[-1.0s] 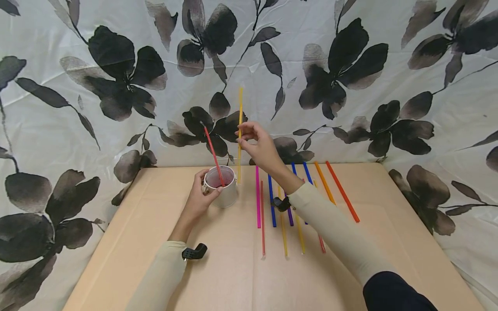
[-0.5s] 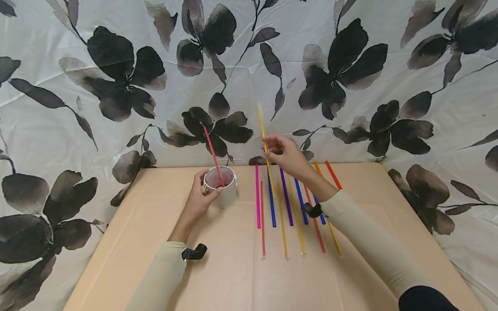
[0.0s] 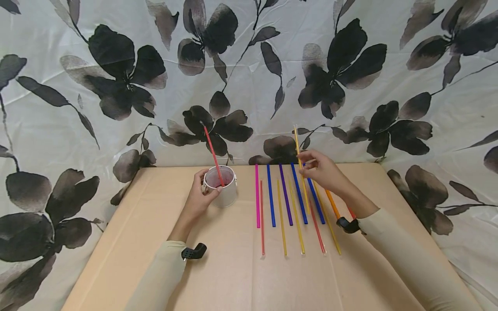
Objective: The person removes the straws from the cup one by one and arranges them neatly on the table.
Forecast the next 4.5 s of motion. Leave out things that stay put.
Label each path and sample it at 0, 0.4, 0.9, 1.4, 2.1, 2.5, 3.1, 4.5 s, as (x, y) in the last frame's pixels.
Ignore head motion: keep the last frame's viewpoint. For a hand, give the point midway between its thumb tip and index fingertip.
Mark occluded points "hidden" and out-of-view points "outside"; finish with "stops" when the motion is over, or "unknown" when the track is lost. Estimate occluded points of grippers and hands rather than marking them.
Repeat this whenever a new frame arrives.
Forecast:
thin yellow straw: (302, 171) (329, 190) (343, 209) (348, 217) stops
right hand: (299, 164) (325, 185) (339, 200) (341, 209) (340, 203) (336, 203) (340, 206) (341, 208)

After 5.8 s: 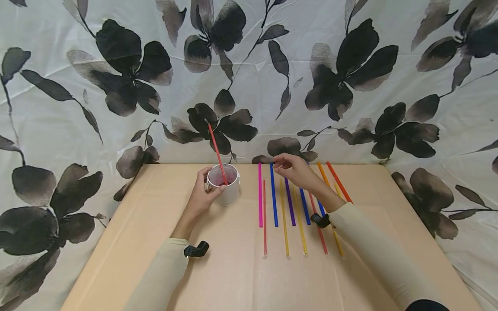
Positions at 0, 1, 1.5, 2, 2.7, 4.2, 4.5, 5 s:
thin red straw: (218, 155) (218, 155) (223, 152) (243, 131) (287, 157) (366, 208) (372, 216) (371, 218)
right hand: (272, 166) (221, 163) (220, 159) (238, 132) (283, 152) (361, 199) (367, 207) (364, 211)

